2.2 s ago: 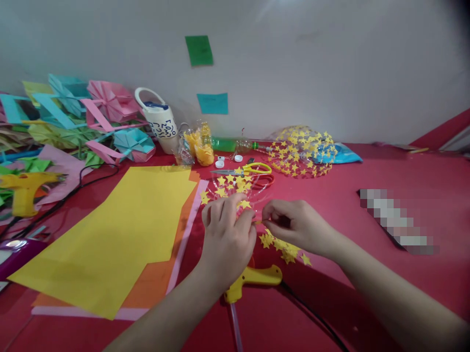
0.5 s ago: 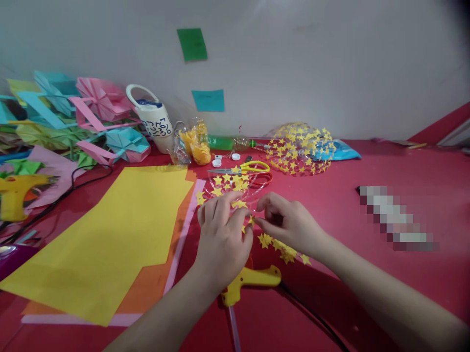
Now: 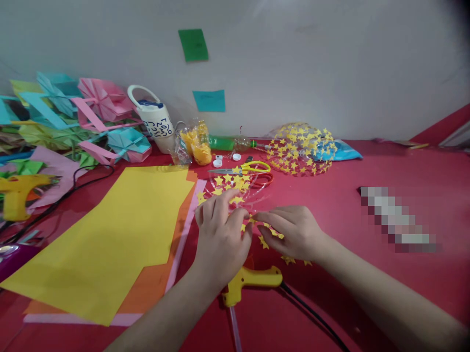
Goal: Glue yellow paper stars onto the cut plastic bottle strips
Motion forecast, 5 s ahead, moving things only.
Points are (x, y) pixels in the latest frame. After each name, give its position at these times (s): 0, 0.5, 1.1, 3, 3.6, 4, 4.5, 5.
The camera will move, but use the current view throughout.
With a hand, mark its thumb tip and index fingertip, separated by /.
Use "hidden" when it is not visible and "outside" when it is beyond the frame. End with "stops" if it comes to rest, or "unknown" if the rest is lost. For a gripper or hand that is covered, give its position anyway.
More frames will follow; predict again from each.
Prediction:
cut clear plastic bottle with star-covered strips: (232, 191) (232, 191) (235, 193) (231, 199) stops
yellow paper star: (251, 221) (250, 217) (251, 220) (253, 220) (230, 223) (229, 223) (229, 225) (227, 228)
left hand: (245, 221)/(247, 218) (243, 220)/(246, 215) (242, 219)/(248, 220) (200, 193)/(200, 190) (209, 186)/(206, 185) (204, 200)/(203, 192) (211, 201)/(218, 193) (206, 200)/(211, 195)
right hand: (264, 228)/(256, 222) (266, 227)/(254, 220) (261, 228)/(256, 221) (271, 197)/(263, 193) (273, 214)/(265, 212) (282, 212)/(276, 209) (283, 210)/(277, 208) (236, 196)/(228, 186)

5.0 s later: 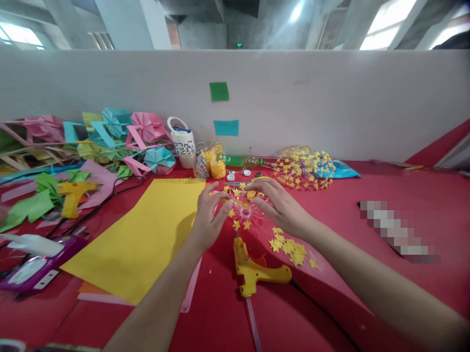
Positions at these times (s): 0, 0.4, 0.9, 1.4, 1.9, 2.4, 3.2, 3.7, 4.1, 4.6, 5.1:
yellow hot glue gun: (254, 271) (254, 271) (254, 271) (254, 271) (254, 271) (254, 271) (254, 271) (250, 271) (259, 279) (297, 242) (311, 239)
yellow paper star: hidden hidden hidden hidden hidden hidden (280, 249) (222, 196) (222, 197) (276, 240) (245, 210)
left hand: (230, 202)/(231, 200) (232, 205)/(236, 194) (232, 205)/(233, 196) (221, 199)/(228, 194) (219, 199)/(227, 201) (232, 210)/(240, 210) (279, 251)/(283, 264) (222, 199)/(226, 206) (222, 198)/(221, 198) (271, 247)/(280, 250) (242, 215)/(243, 220)
right hand: (255, 199)/(248, 191) (251, 212)/(240, 201) (265, 201)/(256, 189) (301, 213)/(294, 209) (284, 243)/(281, 242) (281, 238)/(282, 243) (284, 261)/(279, 262) (263, 283)/(256, 263) (275, 288)/(262, 272) (280, 247)/(282, 248) (289, 245)/(287, 246)

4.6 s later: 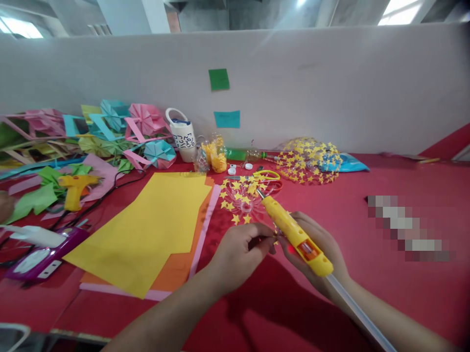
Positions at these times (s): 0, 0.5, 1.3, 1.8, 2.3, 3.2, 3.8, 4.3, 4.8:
yellow hot glue gun: (297, 238) (313, 235) (296, 239) (296, 239) (279, 255) (256, 268) stops
yellow paper star: (275, 235) (243, 203) (245, 207) (245, 206) (233, 199) (258, 227) (259, 209) (258, 213) (258, 213)
left hand: (271, 243)/(280, 245) (240, 209)/(242, 214) (243, 211)/(244, 214) (243, 210)/(244, 214) (229, 203)/(230, 203) (254, 225)/(253, 232) (250, 211)/(253, 205) (250, 213)/(255, 211) (251, 213)/(256, 213)
right hand: (280, 242)/(282, 243) (289, 240)/(287, 241) (279, 247)/(281, 250) (278, 245)/(275, 245) (270, 263)/(276, 263) (271, 234)/(261, 231) (266, 209)/(268, 212) (263, 210)/(266, 216) (263, 210)/(265, 214)

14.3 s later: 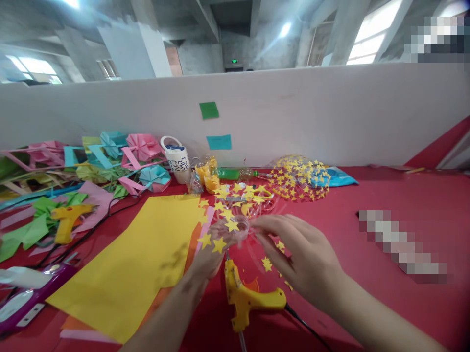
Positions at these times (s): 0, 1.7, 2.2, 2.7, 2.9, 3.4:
yellow paper star: (206, 241) (206, 235) (205, 237) (201, 235) (194, 231) (204, 230)
yellow paper star: (219, 245) (219, 237) (220, 242) (215, 238) (206, 235) (218, 233)
left hand: (230, 240)/(228, 237) (243, 237)/(239, 228) unknown
right hand: (263, 237)/(252, 226) (259, 243)/(249, 236) (259, 247)/(247, 246) (268, 245)/(248, 236) (285, 234)/(270, 228) (250, 242)/(247, 237)

